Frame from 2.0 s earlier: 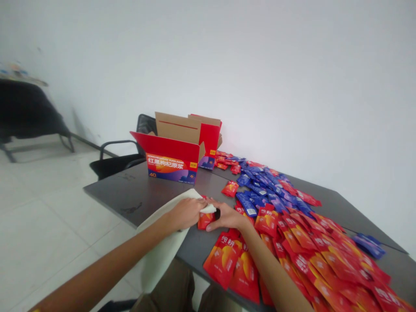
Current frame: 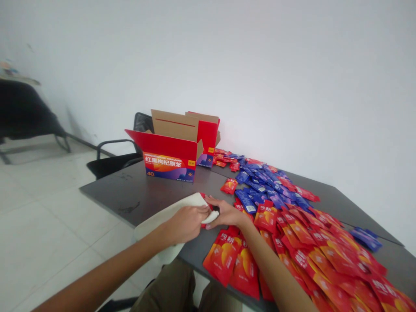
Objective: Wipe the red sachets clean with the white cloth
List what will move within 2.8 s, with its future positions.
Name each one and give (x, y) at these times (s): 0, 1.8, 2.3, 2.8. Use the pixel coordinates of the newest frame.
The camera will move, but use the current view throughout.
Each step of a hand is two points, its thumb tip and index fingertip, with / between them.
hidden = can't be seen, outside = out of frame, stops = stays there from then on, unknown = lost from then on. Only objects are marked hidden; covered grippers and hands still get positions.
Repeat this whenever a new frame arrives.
white cloth: (165, 220) (166, 220) (166, 228) (167, 237)
red sachet: (207, 206) (206, 205) (205, 217) (205, 214)

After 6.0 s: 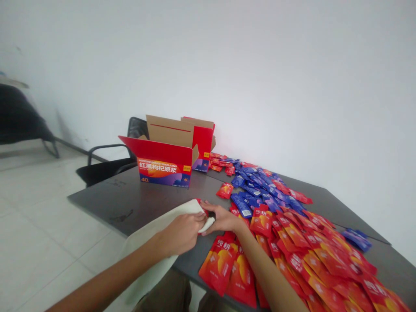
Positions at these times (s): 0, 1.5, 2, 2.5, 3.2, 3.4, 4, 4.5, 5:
white cloth: (153, 235) hidden (160, 246) (155, 230) (161, 244) (153, 230) (161, 244) (160, 245) (153, 231)
red sachet: (203, 209) (199, 220) (199, 220) (201, 209) (199, 219) (202, 209) (199, 218) (199, 220) (201, 207)

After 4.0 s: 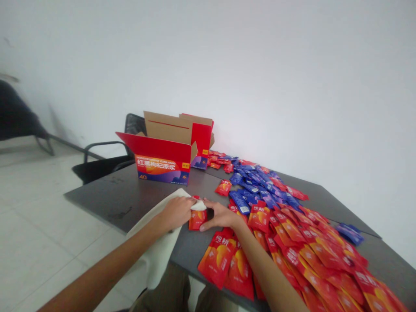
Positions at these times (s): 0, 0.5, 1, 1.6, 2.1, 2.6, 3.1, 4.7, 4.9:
white cloth: (161, 242) (159, 243) (152, 229) (158, 242) (155, 236) (152, 230) hidden (151, 229) (153, 231)
red sachet: (198, 216) (198, 218) (199, 205) (197, 217) (197, 219) (199, 205) (199, 204) (198, 203) (196, 216)
left hand: (189, 211)/(198, 206) (190, 212)/(199, 206) (194, 222)/(206, 215) (190, 214)/(200, 208) unknown

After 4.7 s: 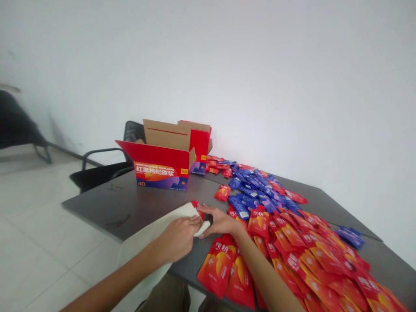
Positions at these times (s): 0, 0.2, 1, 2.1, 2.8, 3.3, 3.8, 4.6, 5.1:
white cloth: (150, 236) (151, 238) (156, 247) (149, 233) (149, 234) (150, 233) (154, 248) (151, 246) (148, 234)
red sachet: (197, 208) (195, 222) (194, 221) (196, 209) (196, 208) (196, 207) (194, 222) (191, 221) (196, 209)

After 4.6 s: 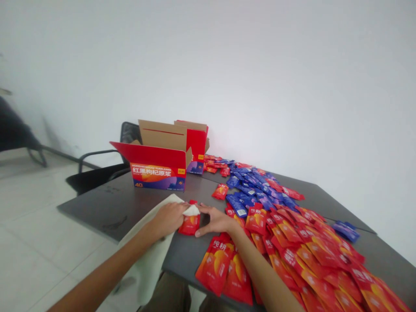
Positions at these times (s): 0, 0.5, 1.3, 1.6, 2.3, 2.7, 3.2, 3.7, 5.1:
white cloth: (150, 248) (146, 236) (146, 235) (144, 235) (146, 244) (144, 246) (143, 246) hidden (156, 233)
red sachet: (190, 221) (194, 209) (194, 208) (192, 228) (189, 222) (190, 220) (196, 220) (202, 220) (199, 211)
left hand: (181, 219)/(192, 211) (186, 227)/(200, 218) (185, 226)/(200, 217) (181, 224)/(196, 214) (170, 212)/(184, 205) (160, 211)/(170, 209) (161, 211)/(172, 205) unknown
right hand: (197, 240)/(191, 209) (198, 241)/(193, 208) (197, 241)/(192, 208) (197, 240)/(192, 208) (197, 240)/(193, 208) (186, 222)/(196, 200) unknown

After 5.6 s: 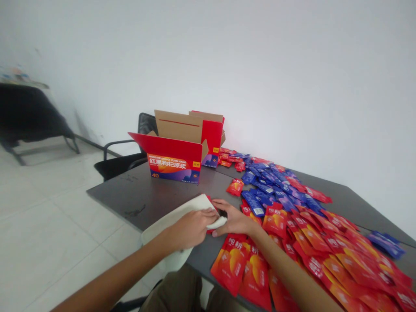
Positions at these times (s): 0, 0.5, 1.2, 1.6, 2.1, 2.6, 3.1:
white cloth: (172, 223) (172, 219) (167, 242) (169, 242) (167, 231) (166, 227) (168, 223)
red sachet: (213, 208) (212, 207) (209, 221) (210, 220) (210, 207) stops
left hand: (207, 225)/(222, 218) (206, 222)/(220, 215) (203, 219)/(215, 211) (203, 217)/(214, 209) (202, 222)/(216, 213) stops

